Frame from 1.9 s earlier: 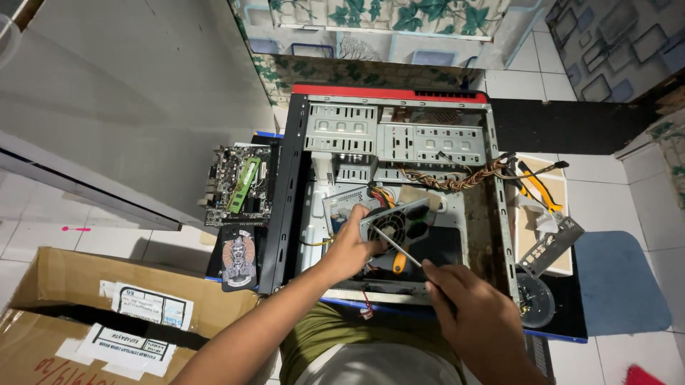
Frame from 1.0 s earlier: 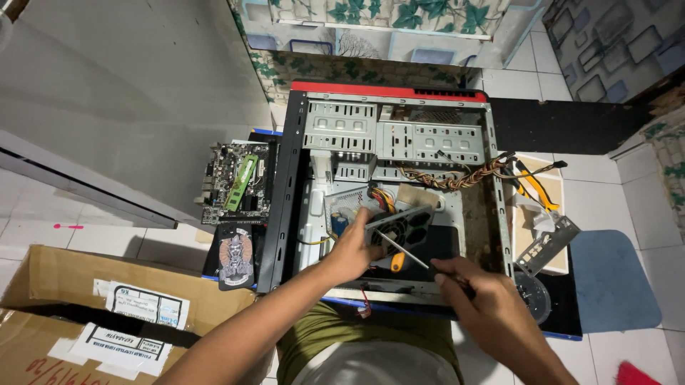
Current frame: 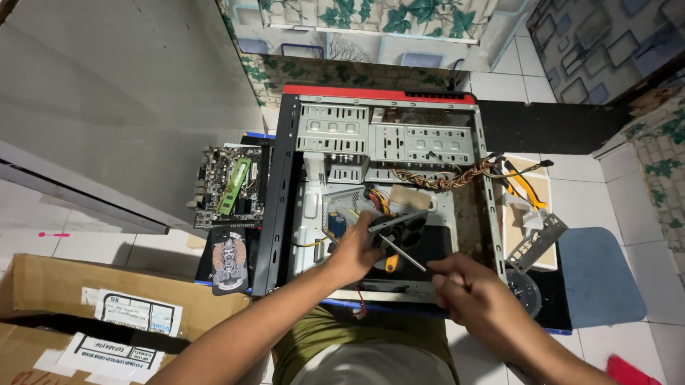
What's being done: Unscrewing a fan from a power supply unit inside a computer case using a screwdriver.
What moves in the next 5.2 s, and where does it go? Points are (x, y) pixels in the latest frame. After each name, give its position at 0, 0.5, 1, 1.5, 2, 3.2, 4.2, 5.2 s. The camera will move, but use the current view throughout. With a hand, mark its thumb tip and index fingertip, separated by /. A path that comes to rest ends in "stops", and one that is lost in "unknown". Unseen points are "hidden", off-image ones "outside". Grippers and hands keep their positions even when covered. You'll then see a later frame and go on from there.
grey power supply unit with fan grille: (381, 220) (377, 221) (377, 220) (373, 218) (373, 216) (370, 212) (377, 218) (396, 240)
black-handled screwdriver: (431, 274) (432, 285) (432, 290) (427, 294) (422, 296) (424, 296) (415, 296) (470, 251)
left hand: (382, 254)/(382, 229) (385, 257)/(384, 224) (382, 258)/(385, 242) (381, 254)/(387, 235) (378, 255)/(383, 227) (372, 254)/(377, 238) (379, 256)/(380, 237) (363, 229)/(367, 220)
right hand: (438, 279)/(426, 271) (434, 297)/(434, 286) (434, 326)/(438, 284) (429, 312)/(439, 300) (421, 317)/(429, 308) (428, 288)/(421, 299) (416, 305)/(420, 300) (445, 266)/(454, 256)

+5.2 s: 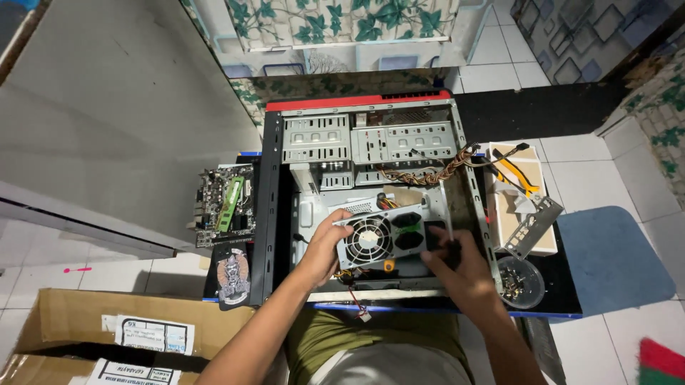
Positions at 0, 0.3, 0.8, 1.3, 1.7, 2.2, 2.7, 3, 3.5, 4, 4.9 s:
grey power supply unit with fan grille: (380, 235) (377, 236) (378, 237) (383, 239) (383, 240) (380, 242) (375, 239) (363, 240) (364, 241) (377, 242) (388, 244)
black-handled screwdriver: (451, 237) (436, 229) (443, 227) (449, 228) (444, 227) (438, 224) (430, 230) (577, 282) (586, 293) (594, 307) (412, 219)
left hand: (348, 228)/(353, 220) (341, 229)/(353, 220) (331, 224)/(352, 218) (370, 250)/(361, 230) (373, 251)/(360, 233) (370, 256)/(360, 235) (356, 242)/(355, 232) (345, 238)/(340, 222) (355, 234)/(343, 216) (357, 240)/(348, 223) (380, 247)/(391, 227)
right hand: (427, 255)/(437, 244) (409, 247)/(422, 240) (416, 243)/(428, 238) (420, 246)/(437, 241) (412, 252)/(433, 240) (399, 255)/(429, 236) (411, 244)/(422, 240) (519, 277)/(511, 275) (556, 291)/(562, 287) (579, 294)/(580, 292) (390, 236)/(390, 237)

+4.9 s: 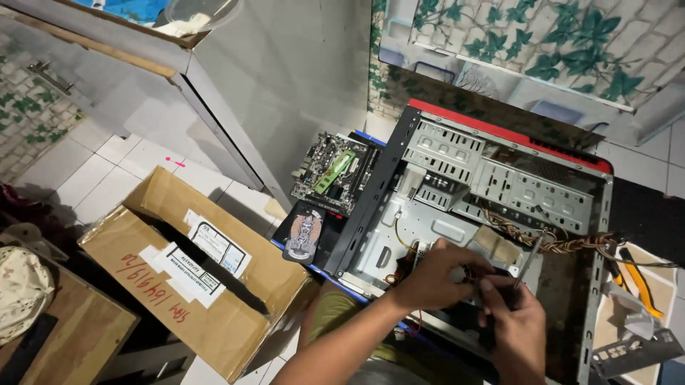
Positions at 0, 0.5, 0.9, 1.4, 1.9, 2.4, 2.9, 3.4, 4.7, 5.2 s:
grey power supply unit with fan grille: (455, 280) (455, 280) (455, 280) (455, 280) (455, 280) (455, 280) (455, 280) (461, 281) (465, 290) (465, 291)
black-handled screwdriver: (519, 278) (516, 290) (536, 368) (518, 343) (513, 344) (500, 347) (499, 347) (545, 351) (537, 341) (539, 337)
left hand: (471, 287)/(493, 274) (491, 278)/(482, 282) (469, 272)/(482, 267) (468, 268)/(479, 266) (469, 270)/(478, 270) (473, 274)/(485, 281) (474, 280)/(483, 260) (480, 275)/(476, 245) (479, 277)/(494, 267) (480, 276)/(493, 268)
right hand: (485, 282)/(484, 282) (493, 286)/(496, 284) (535, 359)/(539, 330) (518, 359)/(517, 330) (513, 358)/(509, 330) (509, 364)/(502, 339) (503, 365)/(502, 342) (551, 368)/(547, 345) (549, 358)/(543, 338) (550, 355)/(543, 332)

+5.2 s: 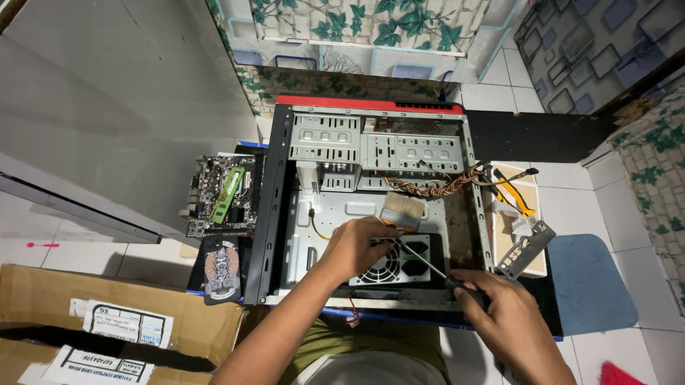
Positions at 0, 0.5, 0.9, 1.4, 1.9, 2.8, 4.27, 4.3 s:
black-handled screwdriver: (449, 279) (445, 269) (438, 251) (435, 246) (427, 250) (432, 241) (436, 241) (437, 245)
right hand: (461, 291)/(453, 273) (448, 286)/(446, 255) (432, 262)/(451, 247) (429, 253)/(449, 253) (436, 261)/(422, 255) (448, 262)/(433, 212) (434, 254)/(424, 226) (436, 257)/(421, 225)

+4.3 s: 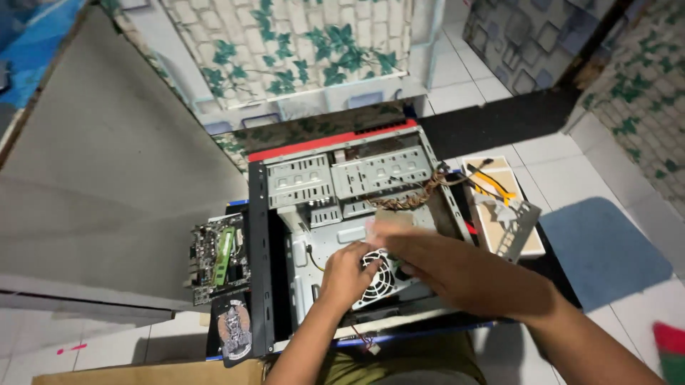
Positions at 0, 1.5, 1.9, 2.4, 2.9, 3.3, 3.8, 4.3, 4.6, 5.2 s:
black-handled screwdriver: (398, 257) (386, 253) (378, 256) (394, 246) (456, 260) (443, 268) (432, 271) stops
phone in black illustrated case: (234, 329) (234, 329) (234, 329) (234, 329) (234, 329) (234, 329) (234, 329) (230, 315) (220, 327) (205, 361)
left hand: (379, 263)/(378, 250) (388, 275)/(377, 244) (388, 275)/(374, 246) (377, 276)/(360, 236) (350, 277)/(342, 262) (350, 293)/(334, 265) (198, 353)/(196, 359) (254, 316)/(211, 321) (239, 327)/(204, 335) (212, 345)/(196, 348)
right hand: (399, 268)/(381, 242) (397, 265)/(361, 233) (385, 271)/(360, 246) (390, 256)/(394, 237) (465, 255)/(485, 241) (452, 261)/(463, 252) (441, 263)/(456, 252) stops

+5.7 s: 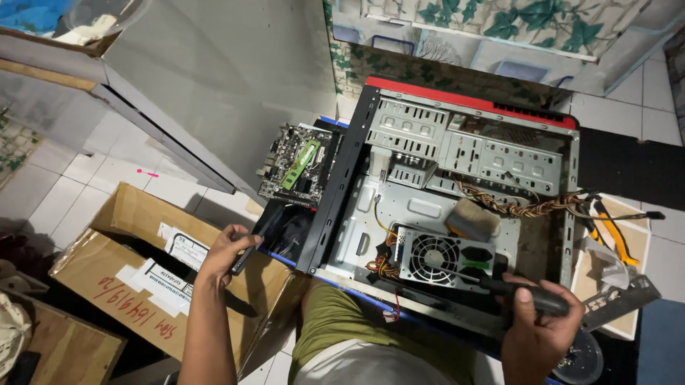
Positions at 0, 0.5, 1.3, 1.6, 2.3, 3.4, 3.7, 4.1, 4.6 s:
black-handled screwdriver: (511, 291) (509, 289) (504, 289) (504, 289) outside (623, 371) outside (556, 370) (497, 348)
phone in black illustrated case: (253, 242) (254, 242) (281, 223) (282, 227) (283, 235) stops
left hand: (259, 239)/(246, 236) (260, 241)/(248, 233) (296, 239)/(265, 226) (288, 240)/(263, 225) (417, 263)/(416, 228) (411, 255)/(410, 238) (416, 259)/(417, 246) (425, 270)/(419, 232) (458, 344)/(456, 337)
right hand: (524, 290)/(546, 289) (524, 290)/(547, 288) (515, 294)/(539, 287) (518, 296)/(540, 291) outside (606, 364)/(615, 372) outside (523, 350)/(528, 346) (466, 347)/(474, 341)

